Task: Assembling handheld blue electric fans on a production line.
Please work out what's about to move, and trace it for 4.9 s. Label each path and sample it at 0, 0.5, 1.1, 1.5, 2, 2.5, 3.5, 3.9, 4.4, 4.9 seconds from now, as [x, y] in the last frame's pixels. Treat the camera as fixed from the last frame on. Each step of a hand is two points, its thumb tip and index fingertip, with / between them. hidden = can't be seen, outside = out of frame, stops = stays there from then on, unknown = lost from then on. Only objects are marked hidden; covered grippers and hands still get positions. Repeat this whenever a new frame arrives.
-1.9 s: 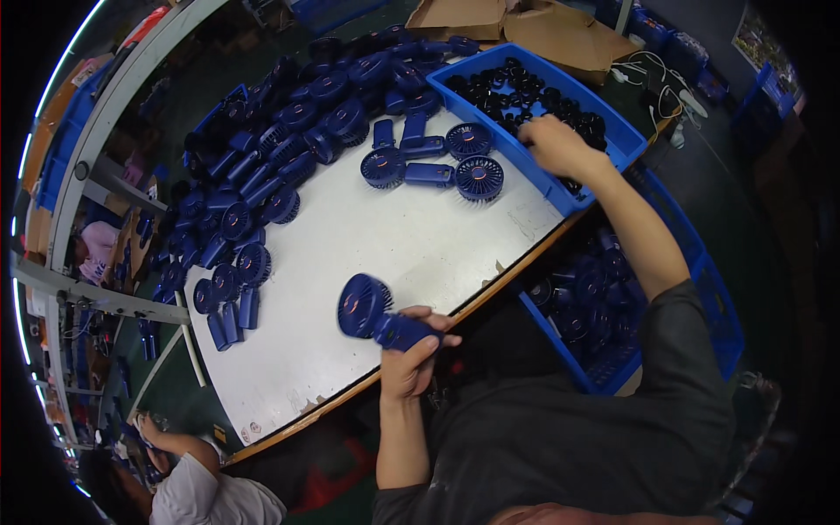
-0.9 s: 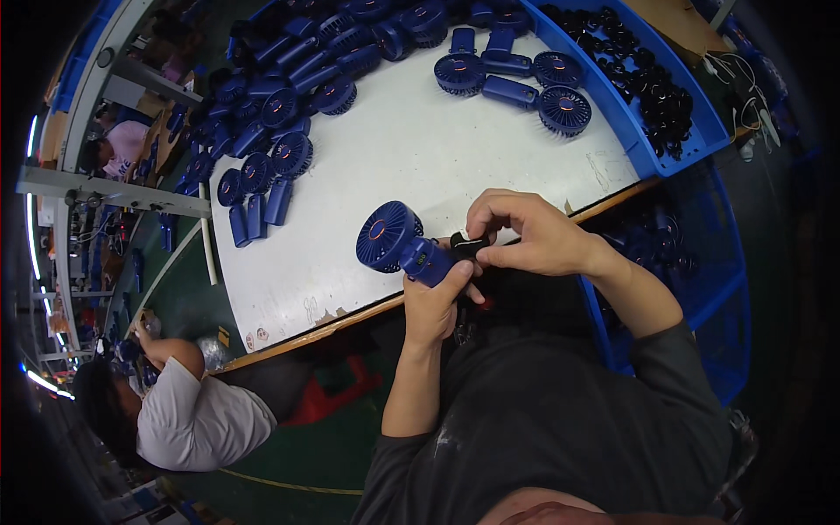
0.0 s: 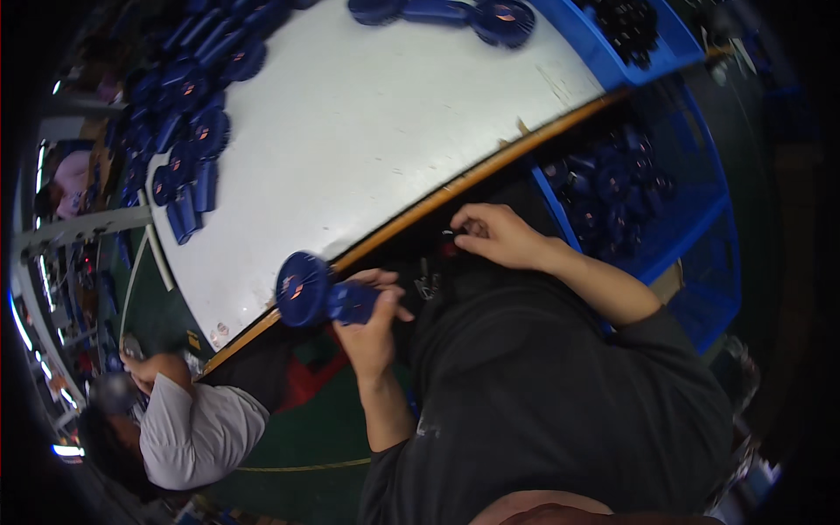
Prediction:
blue handheld fan: [323, 294] [331, 350] [312, 340] [312, 294] [319, 262] [318, 233] [563, 161] [614, 178] hidden hidden
blue handheld fan: [207, 154] [207, 154] [207, 154] [207, 154] [207, 154] [207, 154] [207, 154] [220, 158] [396, 193] [369, 169]
small black plastic clip: hidden hidden hidden hidden outside [407, 219] hidden hidden hidden hidden
left hand: [391, 292]/[374, 271] [372, 336]/[354, 318] [368, 328]/[349, 308] [379, 291]/[361, 271] [391, 264]/[375, 243] [402, 217]/[382, 199] [325, 134]/[249, 102] [230, 167]/[205, 167] [350, 179]/[384, 154] [422, 229]/[409, 181]
right hand: [459, 244]/[457, 230] [430, 217]/[430, 211] [561, 149]/[547, 133] [576, 10]/[569, 0] outside [416, 223]/[407, 210] [532, 214]/[531, 176] [617, 187]/[632, 173] [413, 252]/[418, 214] [584, 15]/[581, 4]

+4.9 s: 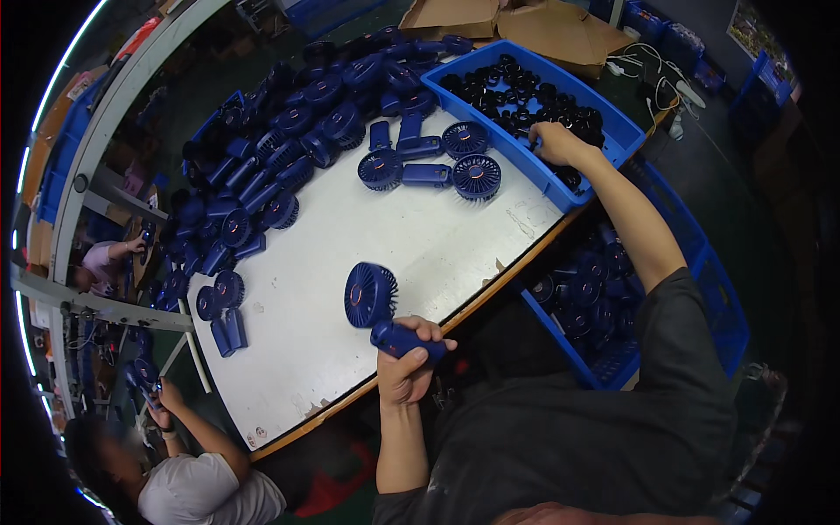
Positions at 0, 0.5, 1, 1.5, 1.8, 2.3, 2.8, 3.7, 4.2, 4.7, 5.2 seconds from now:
blue handheld fan: [387, 315] [361, 328] [385, 340] [507, 283] [609, 261] hidden hidden hidden hidden hidden hidden
blue handheld fan: [231, 304] [231, 304] [231, 304] [231, 304] [227, 311] [395, 322] [419, 309] [365, 336] [384, 339] [390, 341] [385, 329]
small black plastic clip: hidden [423, 318] [393, 337] hidden hidden hidden hidden hidden hidden hidden hidden
small black plastic clip: hidden hidden hidden hidden hidden hidden hidden [424, 323] [397, 338] [388, 338] hidden
left hand: [427, 354]/[415, 322] [418, 329]/[404, 312] [380, 344]/[421, 324] [387, 307]/[326, 275] [245, 314]/[222, 313] [418, 341]/[395, 323] [424, 341]/[446, 300] [422, 333]/[413, 317] [419, 349]/[425, 332] [414, 356]/[435, 337] [418, 336]/[419, 306]
right hand: [538, 145]/[534, 135] [432, 334]/[419, 315] [410, 350]/[380, 330] [501, 329]/[491, 298] [606, 275]/[618, 259] [476, 359]/[465, 328] [455, 307]/[461, 290] [436, 325]/[413, 309] [417, 338]/[397, 326] [408, 340]/[386, 328] [431, 365]/[409, 323]

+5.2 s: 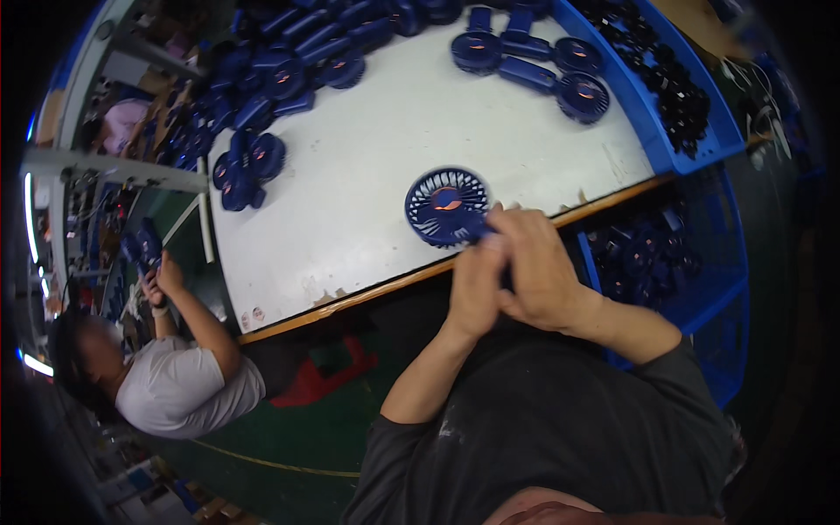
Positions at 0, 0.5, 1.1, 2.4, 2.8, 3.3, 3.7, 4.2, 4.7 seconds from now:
blue handheld fan: [462, 220] [655, 246] hidden hidden hidden hidden hidden hidden hidden
blue handheld fan: [239, 184] [237, 180] [484, 264] [434, 232] [430, 233] [429, 234] [446, 211] [457, 235] [560, 218]
small black plastic clip: hidden hidden hidden hidden hidden [658, 85] [513, 233] [458, 238] hidden
left hand: [491, 241]/[498, 208] [233, 183]/[216, 207] [472, 243]/[448, 204] [473, 265]/[469, 242] [473, 266]/[469, 242] [473, 262]/[468, 239] [503, 240]/[491, 213] [470, 260]/[502, 249] [502, 235]/[429, 164]
right hand: [491, 280]/[487, 223] [649, 262]/[664, 251] [511, 307]/[501, 270] [657, 113]/[657, 101] [652, 106]/[654, 95] [661, 98]/[663, 82] [535, 244]/[523, 219] [482, 251]/[462, 221] [538, 274]/[537, 237]

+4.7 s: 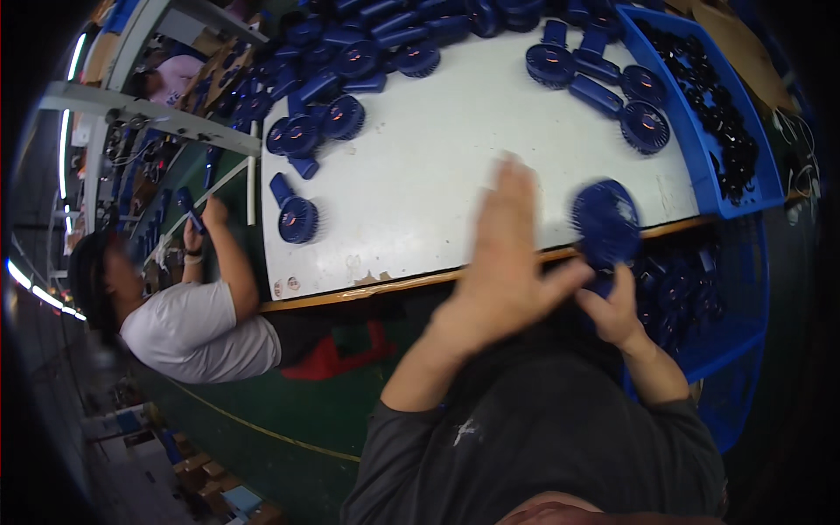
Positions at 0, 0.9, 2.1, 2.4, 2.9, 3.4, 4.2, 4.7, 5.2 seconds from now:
blue handheld fan: [294, 211] [500, 270] [469, 235] [509, 229] [512, 244] [511, 249] [709, 263] hidden hidden
blue handheld fan: [301, 129] [301, 129] [301, 129] [301, 129] [301, 129] [301, 129] [284, 142] [295, 185] [507, 285]
small black plastic clip: hidden hidden [543, 259] [535, 247] [522, 255] [519, 254] hidden hidden hidden
left hand: [552, 248]/[492, 169] [486, 264]/[444, 210] [531, 261]/[521, 245] [551, 281]/[549, 258] [498, 243]/[550, 233] [483, 248]/[547, 246] [294, 139]/[260, 150] [275, 187]/[235, 191] [457, 223]/[516, 215]
right hand: [576, 291]/[580, 254] [543, 308]/[540, 255] [557, 265]/[550, 258] [547, 257]/[540, 233] [529, 271]/[521, 243] [537, 264]/[523, 242] [686, 282]/[700, 270] [656, 280]/[660, 258] [519, 345]/[510, 302]

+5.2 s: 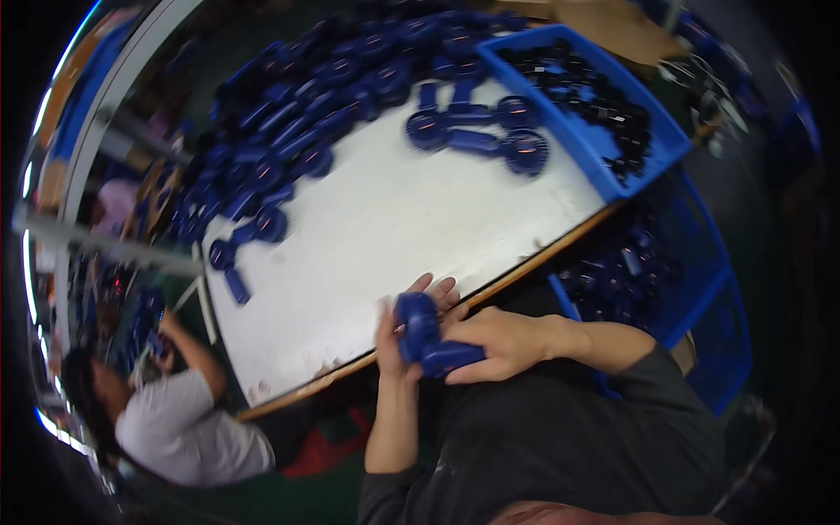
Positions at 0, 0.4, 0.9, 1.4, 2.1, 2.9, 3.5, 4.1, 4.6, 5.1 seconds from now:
blue handheld fan: [429, 339] [413, 296] [391, 298] [381, 300] [464, 274] hidden hidden hidden hidden hidden
blue handheld fan: [227, 268] [227, 268] [227, 268] [227, 268] [227, 268] [343, 311] [400, 303] [396, 291] [413, 308] [491, 274]
small black plastic clip: hidden hidden [538, 118] [430, 298] hidden hidden hidden hidden hidden hidden
small black plastic clip: hidden hidden hidden hidden hidden hidden hidden [464, 270] [413, 311] hidden
left hand: [378, 299]/[431, 276] [443, 338]/[436, 296] [458, 311]/[443, 296] [447, 312]/[442, 300] [475, 285]/[402, 233] [353, 323]/[346, 292] [444, 336]/[441, 302] [458, 296]/[441, 280] [438, 329]/[457, 312] [494, 306]/[417, 246]
right hand: [457, 385]/[439, 352] [575, 113]/[573, 105] [551, 118]/[542, 110] [446, 310]/[442, 297] [476, 330]/[467, 298] [504, 331]/[495, 296] [557, 115]/[556, 107] [484, 263]/[473, 251] [435, 314]/[414, 294] [487, 332]/[476, 298]

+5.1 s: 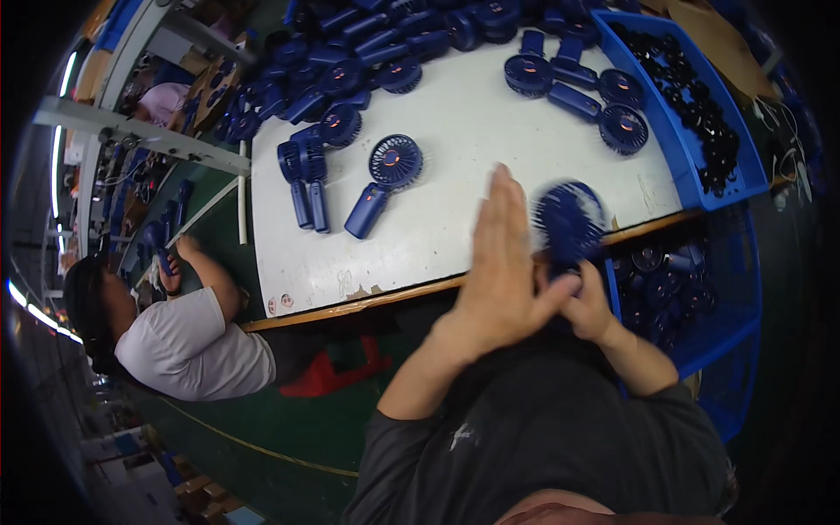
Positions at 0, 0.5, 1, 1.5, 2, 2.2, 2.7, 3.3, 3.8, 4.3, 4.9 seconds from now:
blue handheld fan: [568, 238] [683, 268] hidden hidden hidden hidden hidden hidden hidden hidden hidden
blue handheld fan: [386, 180] [392, 185] [544, 247] [513, 233] [495, 220] [485, 218] [456, 234] [491, 236] [694, 269] hidden hidden
blue handheld fan: [294, 181] [294, 181] [294, 181] [294, 181] [294, 181] [294, 181] [294, 181] [294, 181] [291, 184] [415, 241] [515, 231]
small black plastic clip: hidden hidden hidden hidden hidden [668, 113] [524, 242] hidden hidden hidden hidden
left hand: [567, 272]/[506, 184] [403, 202]/[377, 172] [508, 220]/[562, 228] [532, 283]/[531, 257] [538, 263]/[533, 243] [536, 257]/[529, 237] [517, 255]/[511, 239] [501, 249]/[525, 235] [289, 182]/[269, 193] [421, 252]/[414, 232] [541, 290]/[544, 256]
right hand: [546, 297]/[543, 258] [675, 289]/[689, 277] [525, 301]/[541, 274] [678, 124]/[681, 119] [687, 121]/[689, 119] [673, 113]/[671, 117] [533, 257]/[531, 236] [511, 295]/[510, 235] [681, 284]/[693, 275] [600, 283]/[605, 255] [671, 121]/[670, 110]

